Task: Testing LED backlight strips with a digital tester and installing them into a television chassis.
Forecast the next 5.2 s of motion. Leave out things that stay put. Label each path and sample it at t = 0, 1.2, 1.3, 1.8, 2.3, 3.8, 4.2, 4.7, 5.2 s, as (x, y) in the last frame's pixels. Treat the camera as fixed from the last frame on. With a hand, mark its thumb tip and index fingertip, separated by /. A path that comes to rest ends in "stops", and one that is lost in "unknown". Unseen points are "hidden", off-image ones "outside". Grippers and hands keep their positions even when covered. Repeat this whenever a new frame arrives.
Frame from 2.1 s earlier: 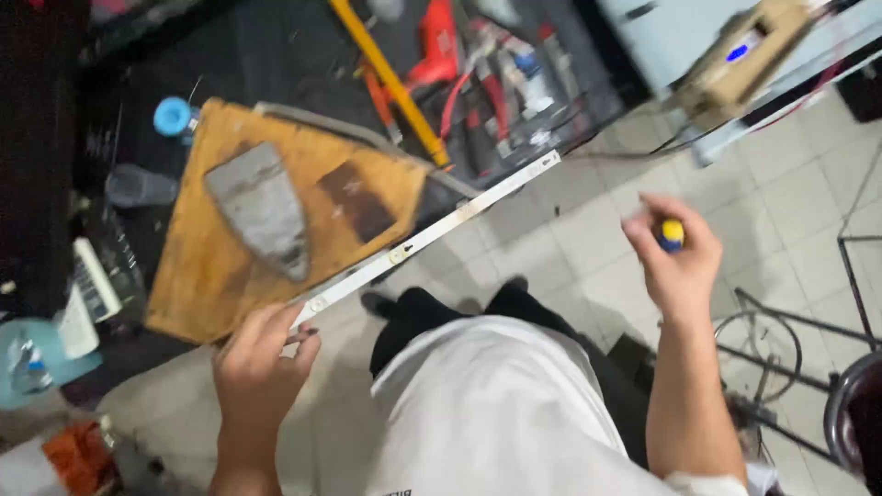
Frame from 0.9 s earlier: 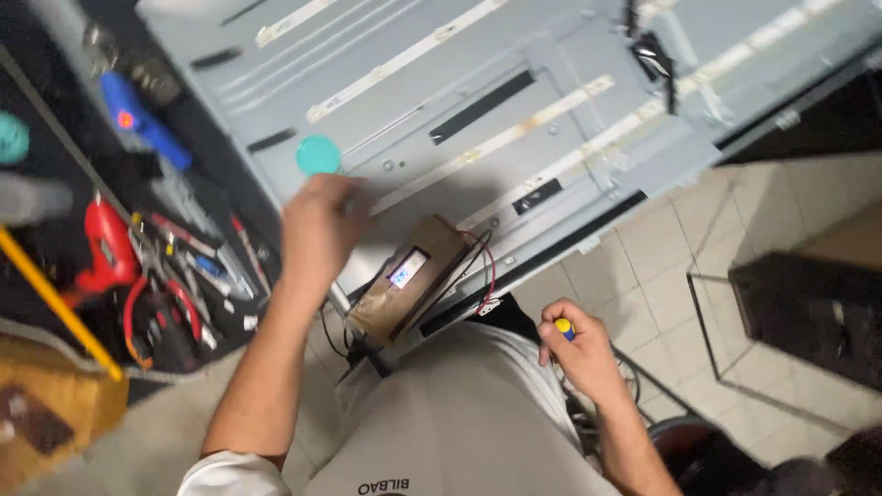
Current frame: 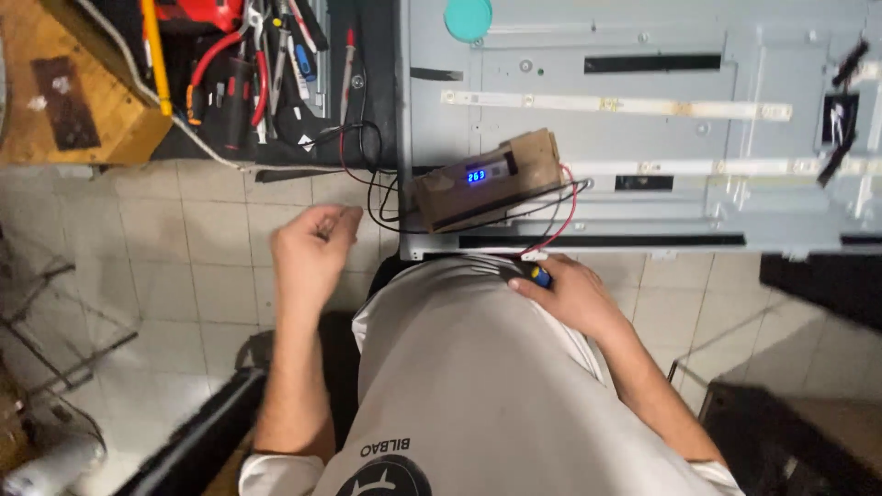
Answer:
blue and yellow screwdriver: (540, 276) (504, 273) (497, 281) (484, 323) (456, 340) (861, 177) outside outside outside
red test probe with lead: (347, 69) (347, 69) (347, 69) (344, 81) hidden (850, 147) outside outside outside
black test probe with lead: (358, 94) (358, 94) (358, 94) (351, 103) (356, 313) (806, 97) (783, 117) stops
metal tweezers: (328, 229) hidden hidden hidden hidden hidden (786, 131) (788, 139) (786, 145)
left hand: (355, 214)/(354, 220) (290, 69)/(279, 60) (306, 66)/(282, 61) (356, 119)/(332, 119) (385, 339)/(374, 349) (788, 118)/(780, 103) (770, 144)/(778, 130) (765, 141)/(773, 132) (760, 144)/(767, 134)
right hand: (512, 284)/(524, 265) (483, 271)/(482, 268) (476, 283)/(485, 272) (456, 312)/(462, 304) (442, 321)/(430, 290) (832, 155)/(828, 138) outside (878, 88)/(864, 87) (866, 93)/(859, 88)

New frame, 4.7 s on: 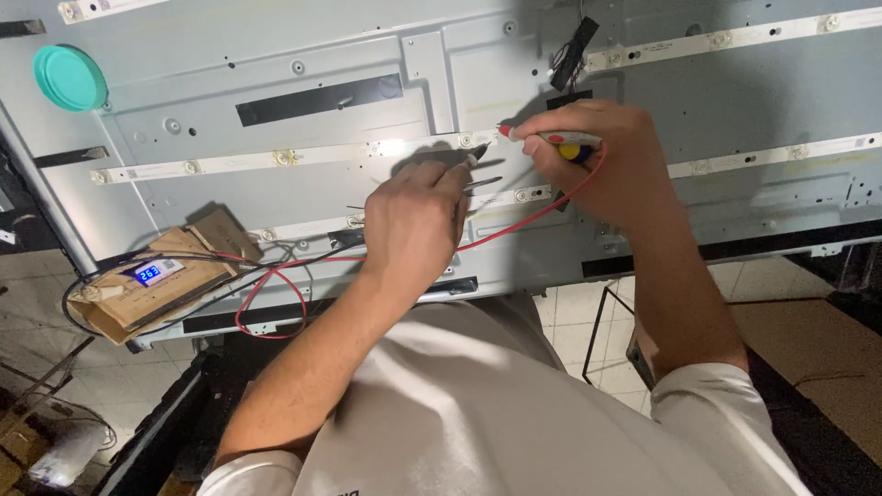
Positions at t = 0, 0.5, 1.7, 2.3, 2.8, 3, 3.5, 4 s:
blue and yellow screwdriver: (573, 152) (571, 150) (561, 150) (556, 153) stops
red test probe with lead: (543, 135) (542, 137) (533, 136) (532, 136) (527, 137) (526, 136) (520, 138) (516, 136)
metal tweezers: (482, 182) (485, 187) (492, 190) (495, 189) (499, 191) (499, 191) (504, 188) (504, 185)
left hand: (457, 187)/(466, 174) (456, 189)/(462, 176) (452, 193)/(461, 176) (456, 193)/(462, 178) (457, 196)/(457, 191) (458, 194)/(457, 192) (457, 200)/(461, 197) (452, 197)/(461, 199)

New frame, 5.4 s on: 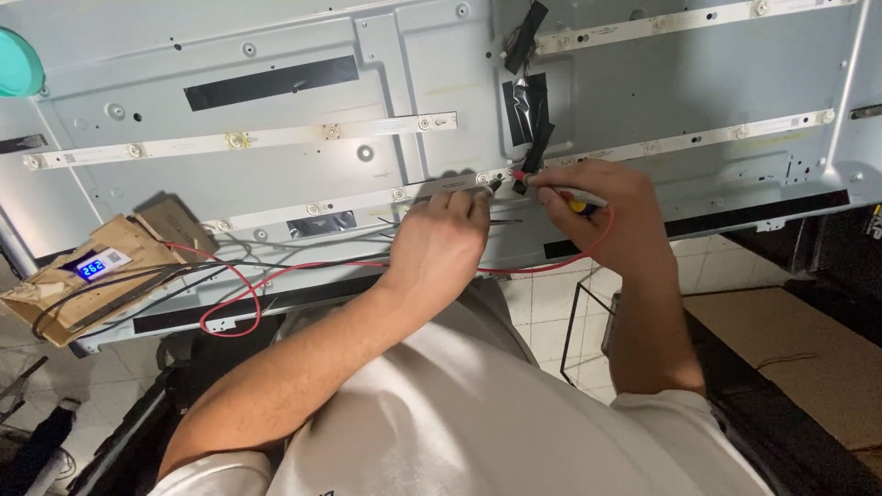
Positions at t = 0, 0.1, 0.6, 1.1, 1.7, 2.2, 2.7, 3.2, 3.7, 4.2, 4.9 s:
blue and yellow screwdriver: (580, 205) (581, 205) (579, 202) (579, 202) (578, 203) (578, 197) (574, 195) stops
left hand: (468, 218)/(477, 203) (467, 218)/(477, 203) (468, 223)/(477, 206) (466, 222)/(475, 207) (467, 223)/(475, 205) (467, 223)/(471, 207) (468, 220)/(472, 207) (468, 221)/(469, 213) (455, 223)/(469, 226) stops

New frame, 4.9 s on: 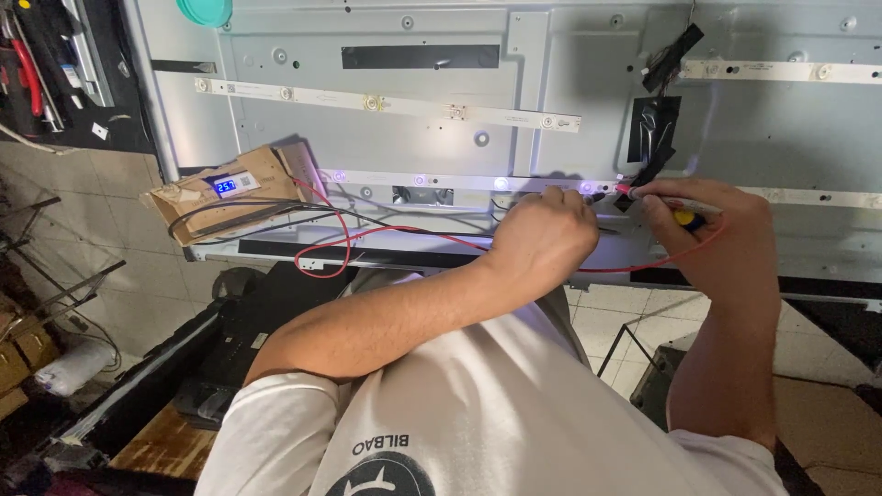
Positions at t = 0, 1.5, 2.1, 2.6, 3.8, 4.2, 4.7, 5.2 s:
blue and yellow screwdriver: (688, 219) (660, 164) (657, 160) (652, 156) (653, 143) stops
red test probe with lead: (660, 197) (632, 145) (629, 141) (626, 137) (626, 127) stops
black test probe with lead: (591, 200) (555, 145) stops
metal tweezers: (609, 230) (576, 174) stops
left hand: (551, 229)/(564, 232) (529, 176)/(538, 158) (529, 178)/(538, 159) (530, 179)/(538, 164) (531, 178)/(537, 166) (532, 177)/(536, 165) (533, 176)/(537, 166) (533, 176)/(534, 173)
right hand: (650, 201)/(646, 192) (621, 146)/(609, 137) (616, 143)/(604, 136) (609, 141)/(600, 132) (606, 128)/(600, 122) stops

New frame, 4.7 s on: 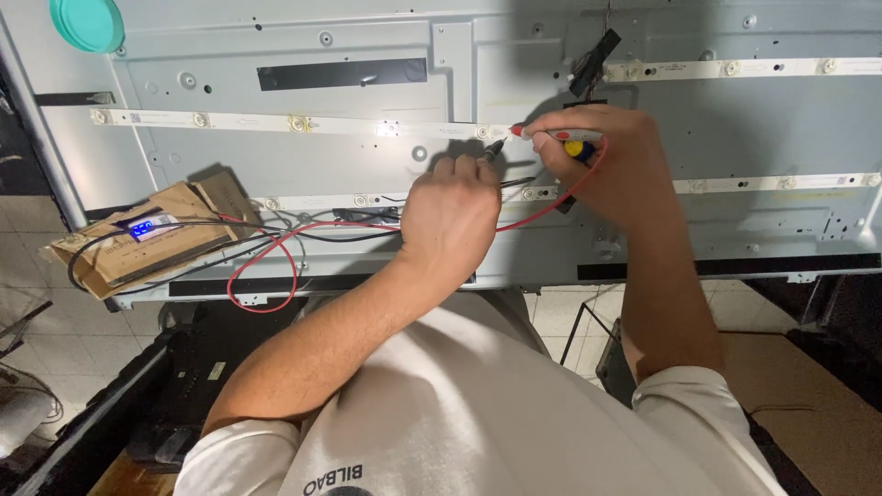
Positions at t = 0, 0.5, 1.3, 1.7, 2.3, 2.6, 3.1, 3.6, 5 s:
blue and yellow screwdriver: (577, 147) (576, 148) (582, 142) (582, 140) (581, 138) (579, 139) (565, 253) (450, 352) (15, 80)
cardboard-cased digital LED tester: (150, 237) (150, 237) (150, 237) (150, 237) (150, 237) (150, 237) (150, 237) (165, 228) outside
red test probe with lead: (553, 134) (552, 134) (547, 131) (548, 130) (547, 129) (547, 129) (519, 237) (334, 347) outside
black test probe with lead: (492, 152) (491, 152) (494, 150) (495, 148) (494, 147) (493, 147) (379, 198) hidden hidden
metal tweezers: (517, 180) (516, 181) (520, 177) (520, 175) (520, 175) (519, 175) (349, 239) hidden hidden
left hand: (472, 185)/(474, 174) (472, 184)/(472, 181) (465, 185)/(474, 192) (470, 179)/(477, 186) (467, 184)/(477, 186) (468, 181)/(476, 184) (356, 247)/(345, 222) (163, 277)/(117, 211) outside
right hand: (533, 140)/(529, 131) (531, 135)/(528, 132) (534, 135)/(529, 135) (534, 133)/(531, 133) (532, 131)/(531, 132) (532, 133)/(528, 136) (498, 238)/(505, 226) (338, 353)/(362, 362) outside

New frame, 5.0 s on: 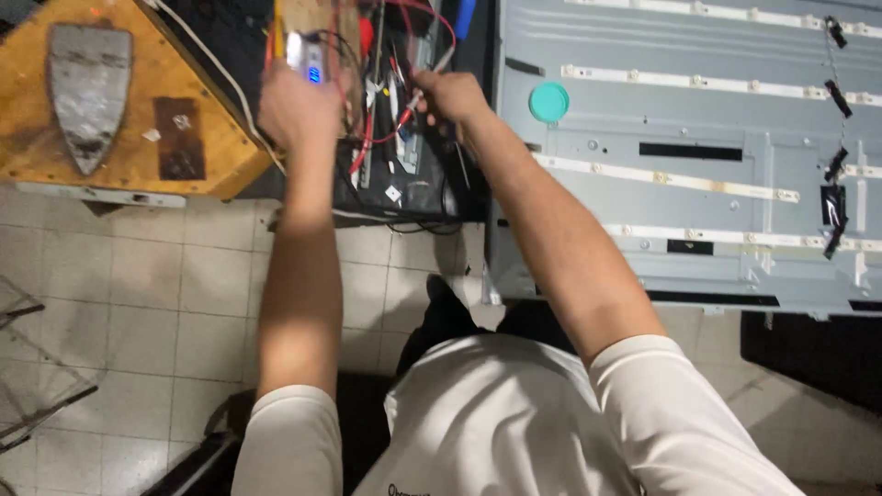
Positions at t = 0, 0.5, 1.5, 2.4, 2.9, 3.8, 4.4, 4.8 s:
blue and yellow screwdriver: (456, 138) (435, 114) (429, 133) stops
red test probe with lead: (413, 105) (409, 78) stops
black test probe with lead: hidden (301, 54) (319, 51) stops
left hand: (348, 71)/(299, 76) (304, 65)/(290, 45) (265, 106)/(271, 89) (512, 352)/(504, 349) (530, 355)/(527, 353) (503, 348)/(498, 347) (382, 257)/(381, 259) (565, 174)/(575, 155)
right hand: (413, 70)/(419, 92) (425, 116)/(441, 89) (520, 328)/(516, 321) (504, 227)/(489, 216) (498, 160)/(492, 176) (511, 282)/(515, 282) (574, 338)/(565, 327) (689, 326)/(690, 314)

